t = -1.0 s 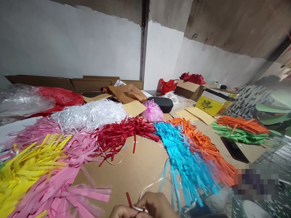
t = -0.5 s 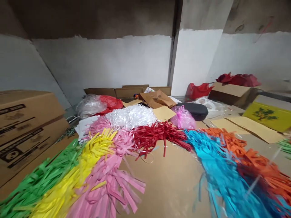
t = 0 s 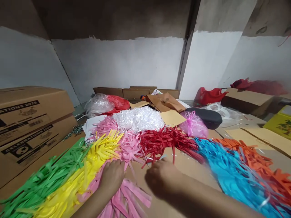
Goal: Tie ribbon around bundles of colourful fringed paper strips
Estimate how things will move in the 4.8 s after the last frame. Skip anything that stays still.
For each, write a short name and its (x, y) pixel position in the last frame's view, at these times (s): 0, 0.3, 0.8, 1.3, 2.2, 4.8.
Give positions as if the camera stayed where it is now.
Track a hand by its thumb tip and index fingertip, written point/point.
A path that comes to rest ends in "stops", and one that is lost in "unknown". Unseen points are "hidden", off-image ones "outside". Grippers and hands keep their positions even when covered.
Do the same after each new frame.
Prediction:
pink fringed paper bundle: (123, 189) (123, 189) (123, 189) (125, 179) (120, 173) (178, 195)
left hand: (125, 172)/(126, 172) (120, 164)/(122, 168) (120, 168)/(123, 162) (121, 166)/(121, 167) unknown
right hand: (155, 179)/(156, 174) (133, 177)/(135, 175) (133, 145)/(134, 145) (127, 170)/(128, 167) (124, 178)/(125, 169) (189, 204)/(188, 205)

